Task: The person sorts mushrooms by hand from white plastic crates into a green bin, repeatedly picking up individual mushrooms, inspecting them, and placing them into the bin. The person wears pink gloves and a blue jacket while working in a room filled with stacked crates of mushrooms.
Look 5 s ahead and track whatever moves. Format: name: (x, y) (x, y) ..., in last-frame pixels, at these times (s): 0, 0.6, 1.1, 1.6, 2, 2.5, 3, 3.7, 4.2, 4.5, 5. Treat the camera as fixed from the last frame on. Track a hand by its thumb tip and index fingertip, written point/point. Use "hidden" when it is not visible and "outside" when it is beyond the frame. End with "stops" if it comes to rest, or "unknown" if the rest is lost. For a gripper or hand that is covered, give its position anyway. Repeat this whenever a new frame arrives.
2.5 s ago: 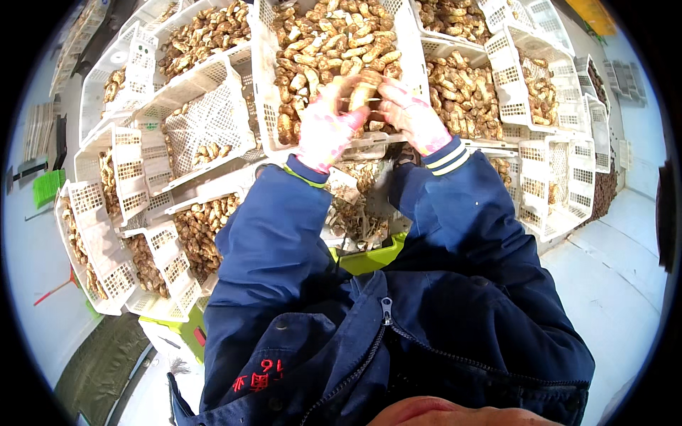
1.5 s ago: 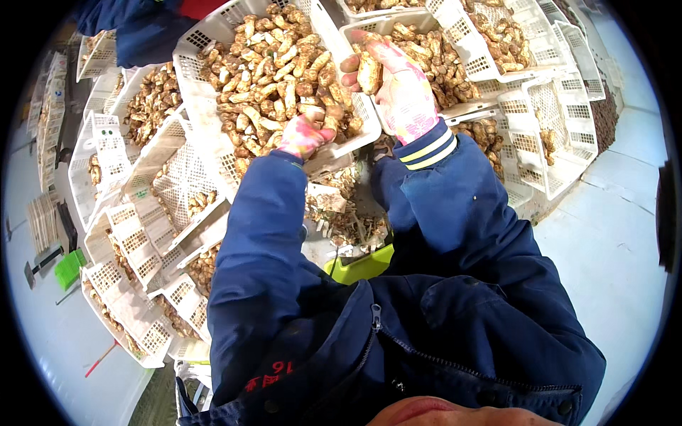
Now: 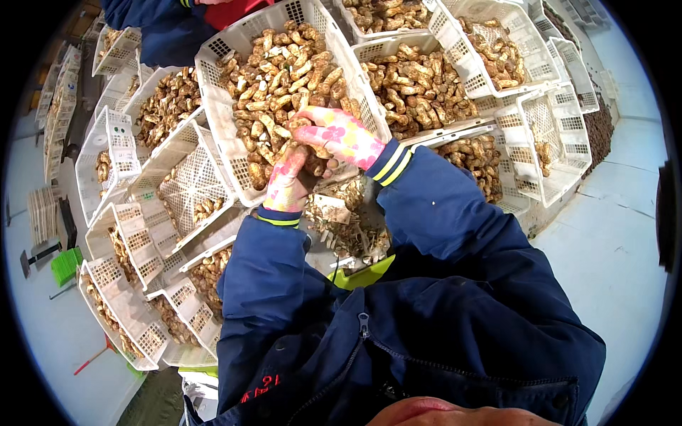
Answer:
pale thick-stemmed mushroom: (302, 125) (455, 83) (439, 73) (440, 72) (438, 72) (442, 87) (424, 106) hidden hidden hidden hidden
brown-capped mushroom: (317, 163) (294, 151) (314, 157) (314, 155) (310, 157) (310, 157) (314, 154) (316, 153) (206, 235) (205, 324) (281, 335)
left hand: (297, 148)/(315, 133) (287, 171)/(314, 139) (322, 167)/(332, 160) (322, 166)/(330, 155) (316, 170)/(327, 155) (315, 169)/(328, 155) (320, 166)/(328, 156) (338, 204)/(352, 168) (192, 255)/(188, 211) (201, 332)/(197, 318) (280, 333)/(279, 333)
right hand: (299, 132)/(297, 127) (447, 80)/(449, 73) (431, 75)/(440, 75) (448, 72)/(433, 64) (454, 64)/(423, 62) (454, 77)/(427, 73) (427, 116)/(421, 112) (371, 214)/(330, 188) (368, 257)/(354, 237) (352, 240)/(343, 226) (368, 209)/(359, 199)

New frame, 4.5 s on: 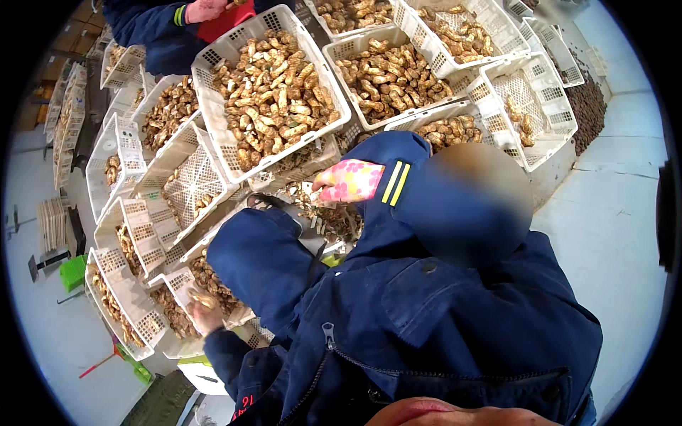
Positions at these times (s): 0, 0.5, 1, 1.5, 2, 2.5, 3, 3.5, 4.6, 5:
brown-capped mushroom: (202, 299) (280, 323) (268, 322) (233, 258) (281, 216) (280, 231) (302, 206) (269, 235) (226, 247) hidden
left hand: (198, 305)/(196, 294) (280, 320)/(279, 320) (261, 319)/(261, 318) (195, 279)/(225, 229) (255, 241)/(259, 203) (264, 255)/(261, 217) (244, 246)/(248, 225) (254, 254)/(269, 226) (204, 250)/(212, 242) (161, 192)/(173, 181)
right hand: (322, 196)/(317, 188) (338, 170)/(332, 166) (340, 158)/(335, 154) (270, 265)/(244, 238) (311, 225)/(282, 209) (311, 232)/(279, 217) (312, 203)/(299, 194) (289, 196)/(281, 193) (313, 206)/(309, 206) (322, 191)/(317, 190)

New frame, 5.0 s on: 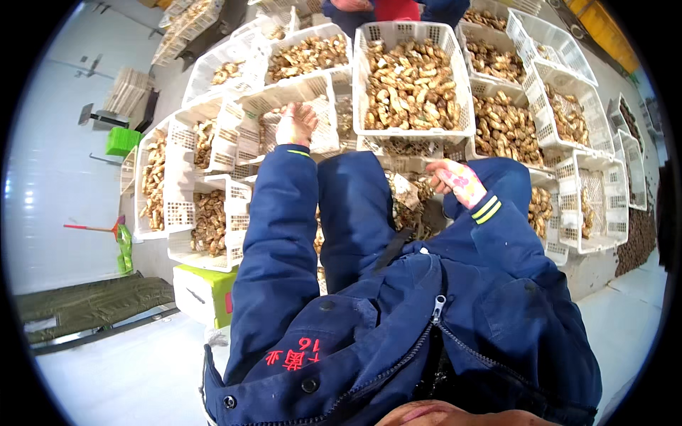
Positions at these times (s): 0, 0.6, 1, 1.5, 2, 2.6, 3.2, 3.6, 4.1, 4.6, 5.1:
short white-stemmed mushroom: hidden hidden hidden (425, 100) (382, 99) (405, 110) (397, 98) (391, 91) (402, 117) (416, 100) hidden
plump cream mushroom: hidden hidden hidden hidden hidden (419, 90) (417, 97) (515, 148) (580, 200) hidden hidden
left hand: (286, 99)/(296, 101) (348, 80)/(359, 81) (369, 83)/(378, 84) (390, 91)/(395, 92) (377, 85)/(381, 82) (407, 91)/(419, 95) (410, 100)/(405, 93) (403, 97)/(400, 88) (413, 104)/(416, 101) (404, 86)/(418, 83) (394, 89)/(394, 80)
right hand: (440, 169)/(430, 169) (458, 112)/(457, 109) (435, 118)/(439, 115) (432, 97)/(425, 98) (450, 101)/(451, 90) (428, 77)/(421, 67) (416, 101)/(414, 101) (437, 89)/(441, 89) (589, 202)/(585, 202) (531, 100)/(525, 91) (419, 91)/(415, 83)

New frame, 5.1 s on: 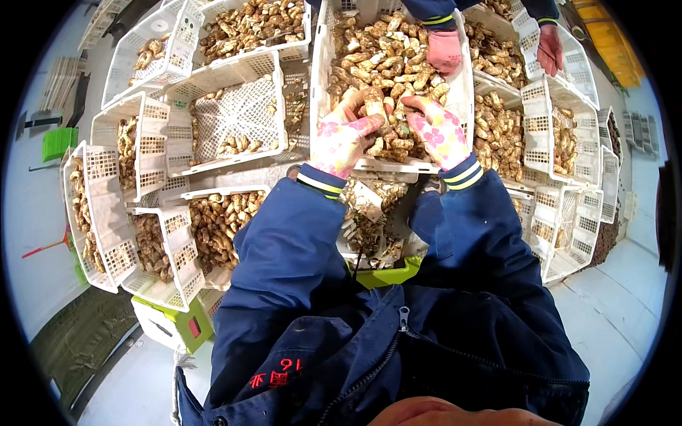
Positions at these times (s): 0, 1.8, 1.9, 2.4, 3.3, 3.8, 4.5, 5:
short white-stemmed mushroom: hidden (292, 104) (295, 107) (321, 119) (369, 119) (394, 121) hidden hidden
curved cream mushroom: (375, 109) (292, 78) (298, 79) (328, 101) (382, 108) (409, 114) hidden hidden
stubby tan mushroom: hidden hidden hidden hidden (402, 108) (428, 109) hidden hidden
left hand: (380, 117)/(379, 94) (286, 80)/(298, 56) (269, 81)/(294, 51) (327, 88)/(335, 79) (374, 102)/(380, 92) (367, 81)/(407, 83) (500, 165)/(506, 171) (309, 81)/(339, 78)
right hand: (413, 116)/(408, 100) (393, 105)/(394, 92) (388, 109)/(390, 94) (391, 109)/(394, 104) (416, 125)/(407, 96) (431, 119)/(432, 96) (540, 194)/(536, 177) (428, 107)/(430, 89)

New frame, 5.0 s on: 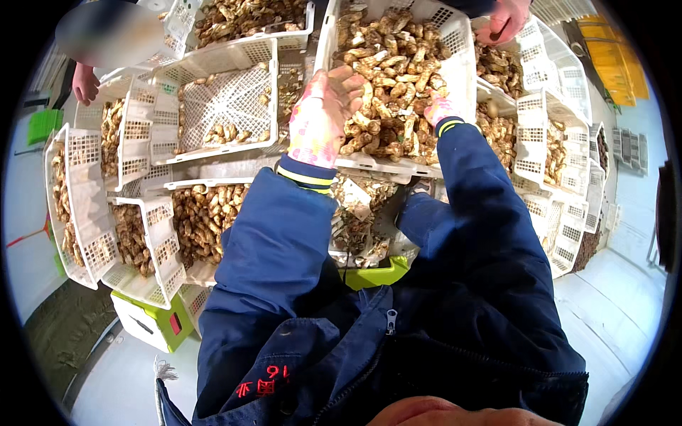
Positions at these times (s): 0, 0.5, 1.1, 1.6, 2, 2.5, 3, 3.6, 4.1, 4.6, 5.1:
long brown-capped mushroom: hidden (436, 113) (424, 119) (416, 137) (417, 134) (416, 135) (415, 133) (401, 119) (145, 172) hidden hidden
left hand: (304, 77)/(334, 76) (409, 129)/(412, 110) (418, 133)/(412, 120) (412, 128)/(424, 125) (412, 131)/(418, 124) (412, 142)/(422, 124) (405, 153)/(420, 119) (399, 123)/(405, 109) (133, 159)/(144, 156) (295, 82)/(296, 64) (297, 74)/(331, 77)
right hand: (414, 109)/(416, 90) (467, 101)/(435, 93) (439, 111)/(429, 94) (452, 96)/(431, 86) (442, 108)/(417, 100) (442, 109)/(419, 99) (441, 108)/(418, 97) (440, 94)/(424, 87) (421, 104)/(410, 97) (441, 101)/(433, 90) (428, 108)/(422, 92)

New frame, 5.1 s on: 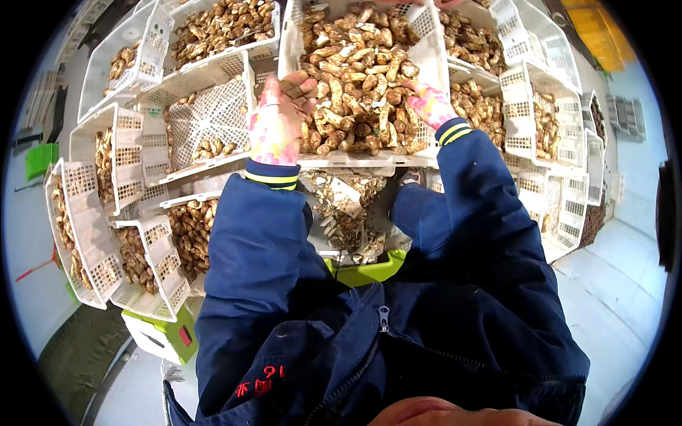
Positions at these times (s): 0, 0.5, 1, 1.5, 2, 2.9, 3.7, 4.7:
round-capped mushroom with pale stem: hidden hidden (374, 104) (364, 95) (378, 104) (378, 93) (396, 96) (533, 77)
left hand: (267, 79)/(302, 77) (309, 82)/(329, 81) (357, 98)/(360, 79) (361, 94)/(356, 74) (324, 81)/(344, 76) (376, 105)/(377, 99) (373, 116)/(360, 85) (369, 126)/(369, 112)
right hand: (413, 98)/(405, 81) (397, 79)/(391, 70) (397, 106)/(376, 95) (381, 113)/(374, 102) (395, 118)/(376, 104) (388, 108)/(370, 104) (404, 99)/(388, 90) (543, 71)/(539, 70)

